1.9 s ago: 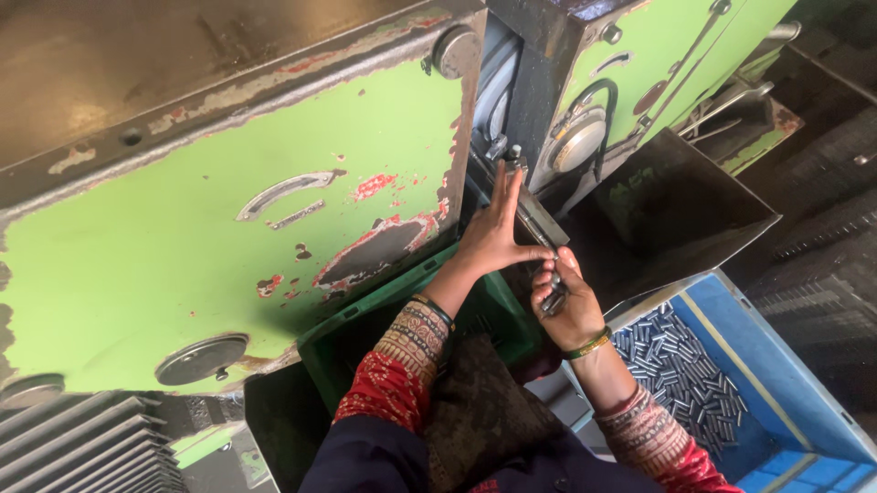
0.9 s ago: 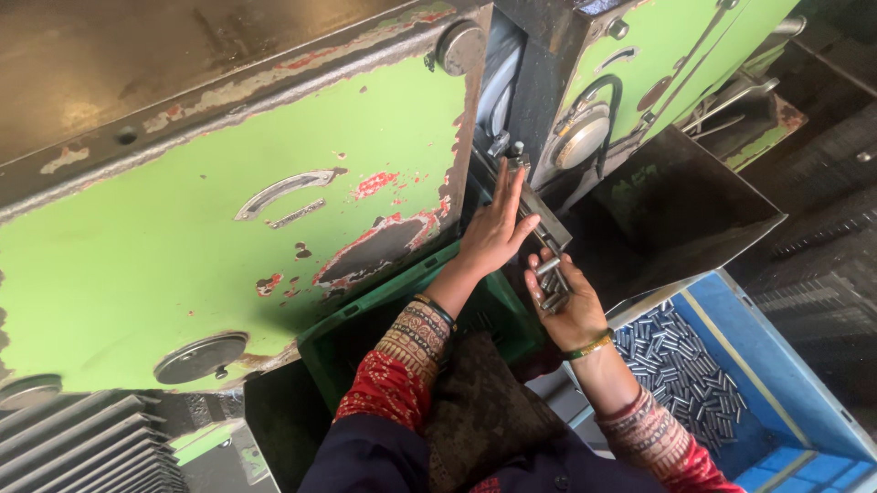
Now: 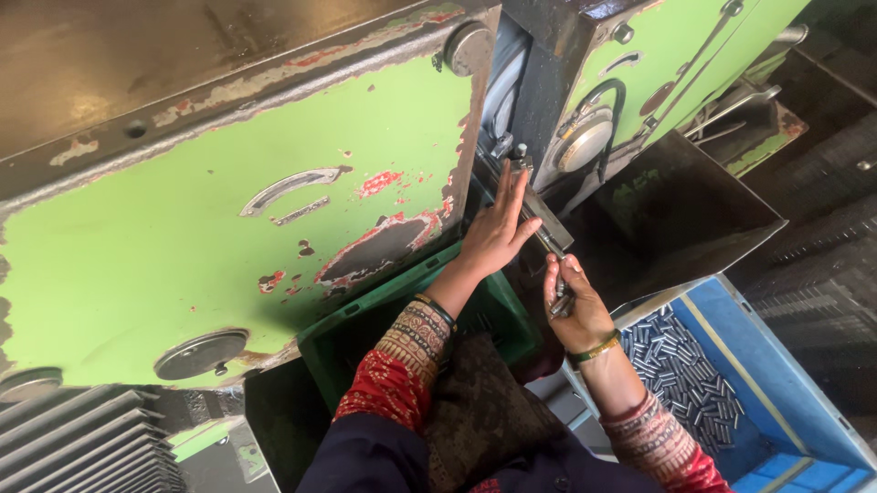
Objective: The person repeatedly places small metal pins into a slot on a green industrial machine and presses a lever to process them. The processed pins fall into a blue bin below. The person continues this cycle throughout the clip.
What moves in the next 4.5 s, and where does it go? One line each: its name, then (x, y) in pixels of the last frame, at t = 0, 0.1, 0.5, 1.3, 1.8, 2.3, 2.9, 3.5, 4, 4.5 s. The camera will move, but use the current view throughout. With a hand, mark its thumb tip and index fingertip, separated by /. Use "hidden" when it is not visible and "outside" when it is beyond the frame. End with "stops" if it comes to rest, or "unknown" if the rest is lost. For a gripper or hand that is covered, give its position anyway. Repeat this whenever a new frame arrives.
handful of small metal pins: (562, 294) (558, 295) (555, 306) (550, 299) (561, 306) (552, 302) (561, 304) (560, 295) (563, 318) (559, 313)
left hand: (545, 227)/(521, 166) (548, 246)/(520, 168) (550, 240)/(520, 166) (551, 249)/(521, 168) (545, 228)/(522, 169) (552, 243)/(521, 168) (544, 222)/(522, 167) (554, 260)/(524, 168) (549, 235)/(521, 169) (539, 218)/(522, 170)
right hand: (567, 264)/(568, 257) (565, 261)/(565, 259) (568, 289)/(559, 283) (568, 274)/(560, 277) (572, 284)/(556, 269) (561, 291)/(558, 281) (571, 268)/(559, 262) (571, 260)/(569, 264) (572, 289)/(564, 292) (568, 295)/(562, 285)

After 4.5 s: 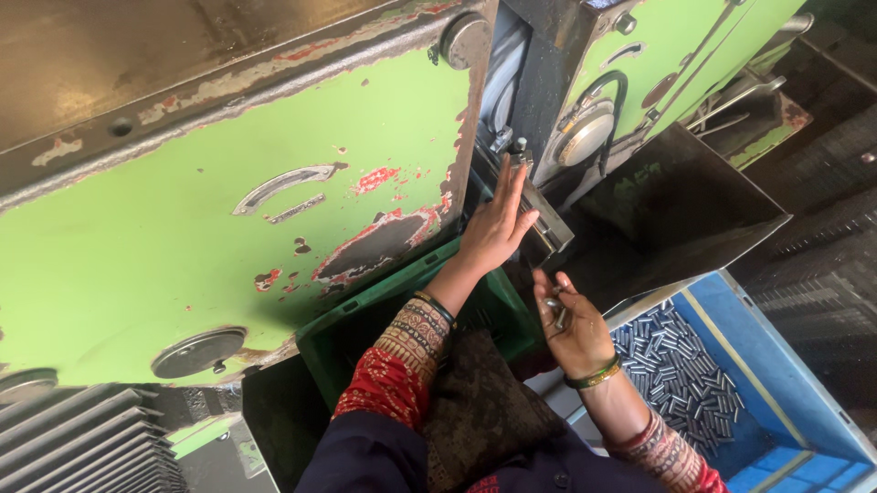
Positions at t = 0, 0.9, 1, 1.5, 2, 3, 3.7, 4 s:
handful of small metal pins: (556, 307) (548, 298) (554, 294) (548, 285) (557, 285) (554, 252) hidden hidden
left hand: (536, 212)/(518, 163) (546, 228)/(516, 162) (544, 225)/(517, 163) (552, 248)/(517, 160) (543, 224)/(516, 163) (536, 215)/(519, 164) (542, 241)/(513, 159) (534, 231)/(512, 157)
right hand: (565, 288)/(559, 278) (559, 285)/(543, 270) (564, 279)/(547, 265) (568, 267)/(554, 262) (574, 265)/(565, 260) (565, 261)/(561, 253) (652, 314)/(653, 306) (684, 369)/(704, 364)

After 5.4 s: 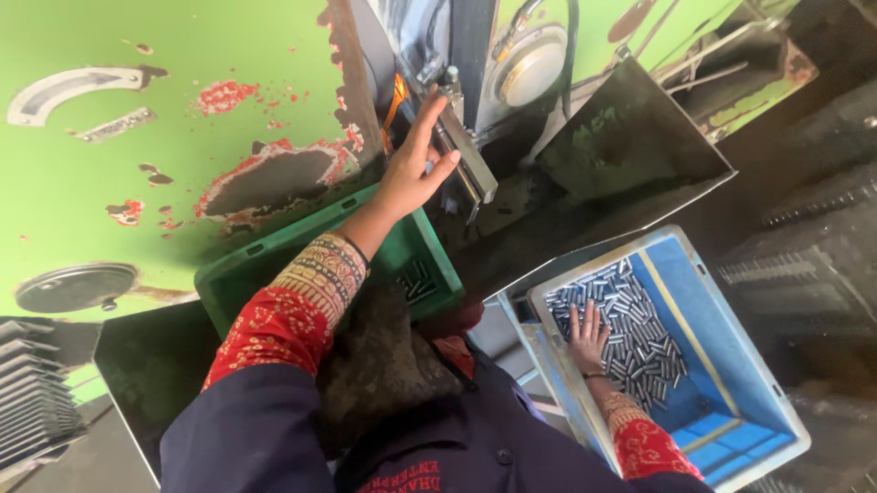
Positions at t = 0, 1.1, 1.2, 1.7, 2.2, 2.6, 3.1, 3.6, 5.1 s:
handful of small metal pins: hidden hidden hidden hidden (614, 312) (612, 333) (601, 318) (462, 230) (473, 236)
left hand: (454, 155)/(440, 98) (447, 129)/(438, 94) (450, 130)/(443, 96) (448, 127)/(442, 94) (446, 131)/(439, 97) (444, 131)/(434, 94) (448, 138)/(433, 92) (462, 177)/(421, 86) (465, 196)/(430, 92)
right hand: (566, 320)/(571, 285) (559, 317)/(564, 284) (555, 316)/(567, 287) (558, 312)/(566, 291) (632, 280)/(618, 283) (630, 309)/(627, 301) (624, 306)/(606, 285) (485, 209)/(457, 203) (486, 204)/(481, 200)

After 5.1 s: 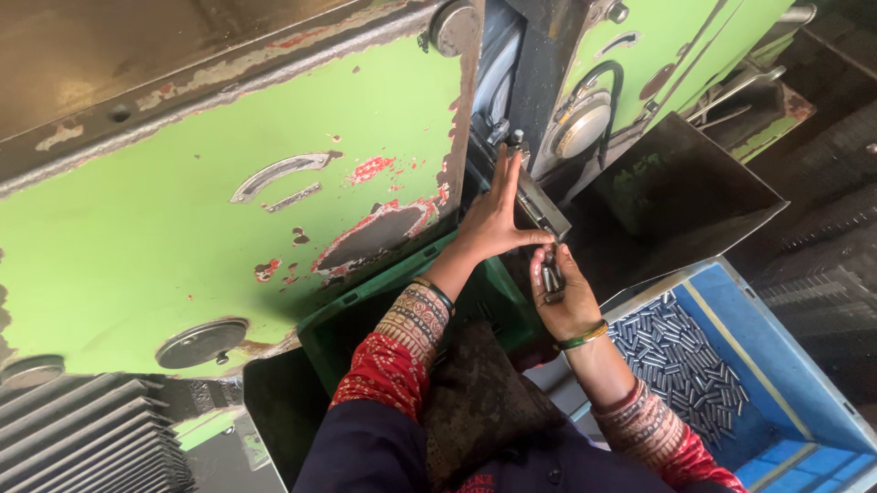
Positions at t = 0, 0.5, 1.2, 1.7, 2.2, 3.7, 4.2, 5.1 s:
handful of small metal pins: (551, 277) (559, 278) (563, 286) (548, 292) (555, 294) (557, 274) (551, 294) (539, 281)
left hand: (547, 241)/(511, 152) (543, 209)/(517, 149) (542, 212)/(517, 153) (551, 233)/(517, 153) (543, 210)/(520, 154) (550, 241)/(519, 156) (546, 217)/(521, 154) (547, 219)/(521, 156)
right hand: (563, 247)/(556, 243) (568, 252)/(561, 244) (566, 257)/(564, 246) (565, 279)/(553, 272) (571, 276)/(552, 265) (566, 250)/(563, 248) (566, 278)/(541, 262) (564, 278)/(543, 261)

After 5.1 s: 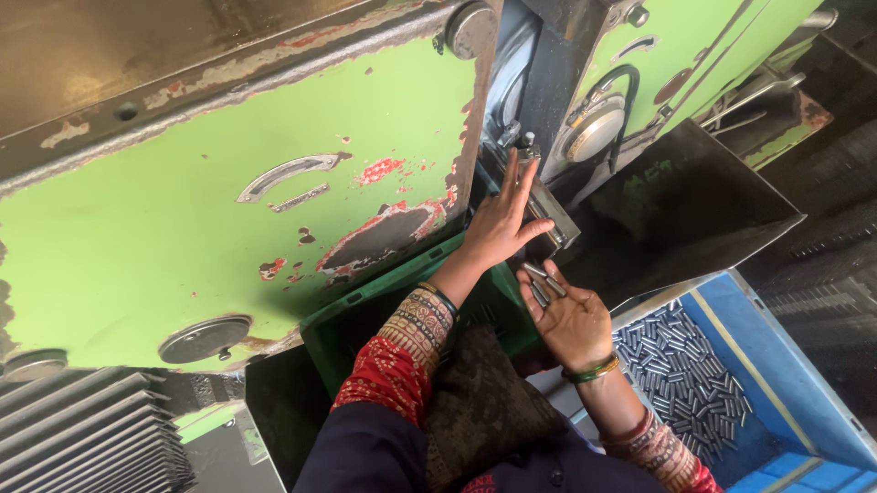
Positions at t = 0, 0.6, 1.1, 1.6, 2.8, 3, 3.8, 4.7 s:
left hand: (553, 223)/(528, 158) (555, 243)/(529, 161) (551, 221)/(529, 159) (556, 244)/(526, 157) (555, 232)/(530, 158) (551, 220)/(529, 157) (556, 233)/(528, 153) (538, 219)/(529, 152)
right hand: (569, 283)/(548, 265) (572, 255)/(567, 254) (571, 279)/(553, 266) (568, 255)/(560, 257) (560, 279)/(543, 273) (561, 282)/(545, 267) (637, 303)/(633, 292) (758, 448)/(765, 442)

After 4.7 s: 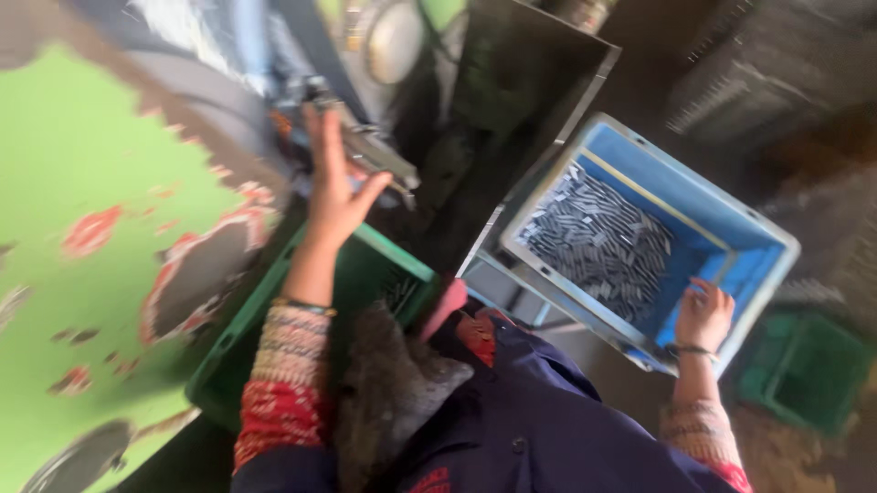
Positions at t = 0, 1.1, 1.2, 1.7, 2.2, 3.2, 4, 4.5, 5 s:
blue plastic bin: (650, 246) (652, 247) (650, 252) (649, 235) (619, 206) (631, 259) (654, 255) stops
left hand: (386, 174)/(328, 111) (369, 158)/(327, 110) (371, 158)/(327, 110) (365, 154)/(324, 102) (358, 146)/(315, 95) (358, 152)/(311, 103) (367, 163)/(320, 108) (366, 162)/(317, 106) (364, 169)/(313, 115)
right hand: (689, 286)/(692, 278) (727, 294)/(747, 295) (724, 301)/(749, 297) (740, 238)/(769, 191) (715, 206)/(740, 156) (740, 235)/(742, 220) (542, 218)/(549, 184) (540, 235)/(546, 210) (553, 186)/(559, 184)

